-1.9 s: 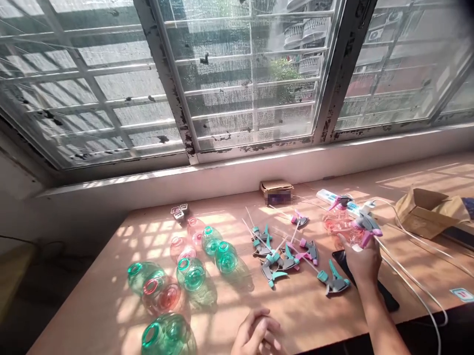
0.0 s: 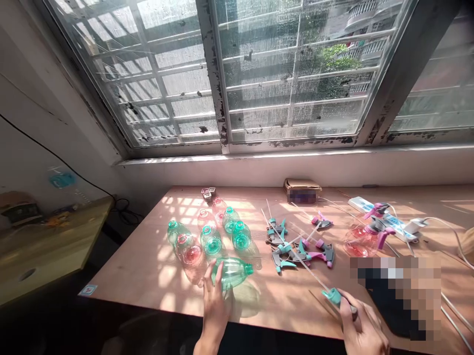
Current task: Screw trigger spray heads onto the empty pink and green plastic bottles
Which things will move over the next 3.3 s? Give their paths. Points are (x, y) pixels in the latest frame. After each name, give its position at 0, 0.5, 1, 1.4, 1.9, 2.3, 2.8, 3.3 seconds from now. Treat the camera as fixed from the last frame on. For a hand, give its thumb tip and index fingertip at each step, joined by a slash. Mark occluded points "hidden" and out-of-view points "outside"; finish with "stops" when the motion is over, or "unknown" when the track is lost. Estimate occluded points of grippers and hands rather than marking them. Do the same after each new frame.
green plastic bottle: (230, 271) (241, 278) (247, 280) (248, 279) (251, 274) (251, 274) (253, 274) (253, 267)
teal and grey trigger spray head: (344, 304) (319, 304) (294, 291) (285, 283) stops
left hand: (224, 284)/(222, 263) (227, 291)/(232, 267) (237, 291)/(236, 268) (243, 290)/(224, 263) (243, 284)/(240, 270) (241, 279)/(240, 271) (243, 275)/(242, 268) (245, 277)/(242, 263)
right hand: (338, 302)/(335, 295) (314, 301)/(310, 300) (287, 283)/(285, 286) (271, 285)/(274, 280) stops

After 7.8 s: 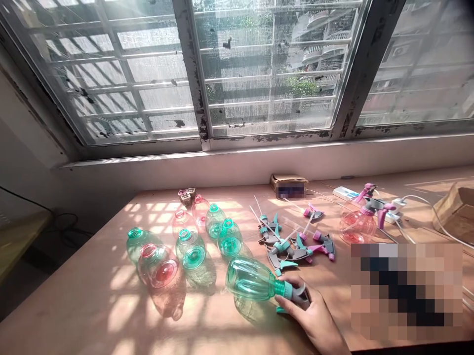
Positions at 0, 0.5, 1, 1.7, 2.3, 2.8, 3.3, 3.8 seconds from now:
green plastic bottle: (252, 279) (254, 281) (259, 281) (259, 275) (258, 278) (259, 280) (261, 277) (262, 276)
teal and grey trigger spray head: (297, 296) (300, 298) (301, 298) (305, 294) (306, 295) (306, 297) (308, 294) (308, 292)
right hand: (279, 296)/(279, 285) (279, 298)/(280, 287) (280, 296)/(280, 285) (284, 292)/(285, 281) (287, 291)/(286, 283) (286, 295)/(286, 287) (290, 288)/(288, 282) (289, 290)/(288, 282)

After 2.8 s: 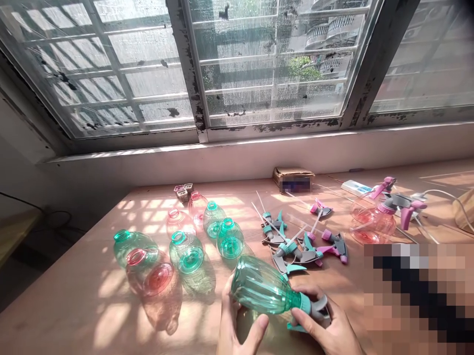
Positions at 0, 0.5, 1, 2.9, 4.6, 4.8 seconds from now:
right hand: (294, 308)/(293, 296) (299, 300)/(295, 291) (299, 303)/(295, 291) (295, 309)/(294, 294) (301, 303)/(296, 290) (294, 313)/(292, 297)

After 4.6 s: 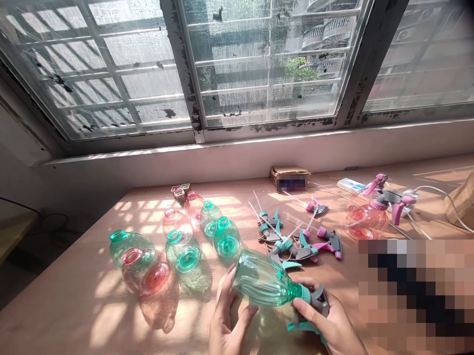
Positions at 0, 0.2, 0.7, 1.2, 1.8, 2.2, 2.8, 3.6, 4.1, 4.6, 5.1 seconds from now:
green plastic bottle: (263, 280) (256, 287) (258, 285) (260, 283) (260, 285) (260, 283) (262, 282) (258, 287) (258, 288) (261, 285) (264, 284)
left hand: (250, 301)/(237, 271) (252, 308)/(231, 274) (251, 306)/(231, 273) (252, 307)/(232, 271) (255, 309)/(232, 273) (248, 300)/(231, 271) (250, 301)/(235, 272) (254, 309)/(232, 273) (256, 313)/(232, 274) (260, 314)/(232, 272) (257, 309)/(234, 272)
right hand: (295, 299)/(290, 287) (287, 309)/(287, 294) (290, 307)/(290, 291) (292, 303)/(292, 288) (292, 305)/(291, 289) (292, 308)/(289, 292) (294, 303)/(290, 289) (290, 310)/(289, 294) (289, 312)/(289, 295) (293, 307)/(291, 292) (296, 302)/(293, 289)

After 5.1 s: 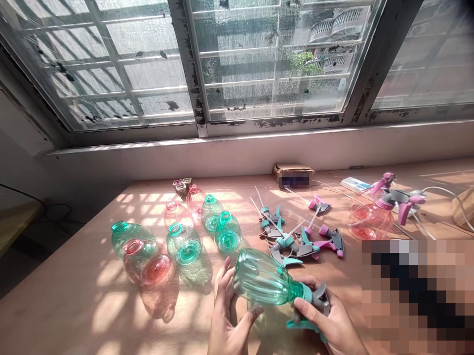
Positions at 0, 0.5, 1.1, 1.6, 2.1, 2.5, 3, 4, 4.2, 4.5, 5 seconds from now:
green plastic bottle: (264, 278) (263, 278) (263, 280) (263, 277) (255, 285) (255, 283) (263, 281) (261, 281) (264, 279) (257, 282) (261, 280)
teal and grey trigger spray head: (318, 301) (317, 300) (317, 302) (315, 301) (308, 306) (309, 306) (317, 303) stops
left hand: (256, 302)/(234, 266) (257, 300)/(235, 265) (253, 296)/(235, 266) (253, 298)/(235, 267) (250, 293)/(230, 268) (251, 299)/(231, 269) (257, 304)/(236, 267) (250, 296)/(234, 265) (254, 299)/(237, 266) (249, 297)/(233, 266) (259, 305)/(234, 266)
right hand: (296, 297)/(293, 285) (294, 298)/(293, 285) (293, 298)/(291, 284) (292, 299)/(291, 287) (284, 309)/(284, 288) (286, 306)/(287, 288) (293, 300)/(293, 285) (290, 304)/(290, 286) (295, 301)/(295, 283) (288, 308)/(288, 289) (291, 303)/(290, 286)

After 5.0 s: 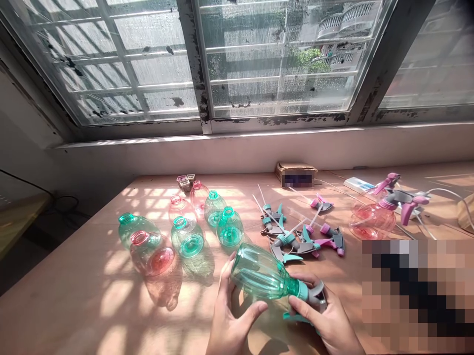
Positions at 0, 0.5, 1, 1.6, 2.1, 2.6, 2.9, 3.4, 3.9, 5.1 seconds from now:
left hand: (258, 297)/(235, 260) (253, 289)/(236, 259) (248, 286)/(231, 257) (247, 287)/(230, 257) (249, 292)/(231, 259) (256, 293)/(237, 261) (248, 287)/(232, 259) (244, 288)/(231, 260) unknown

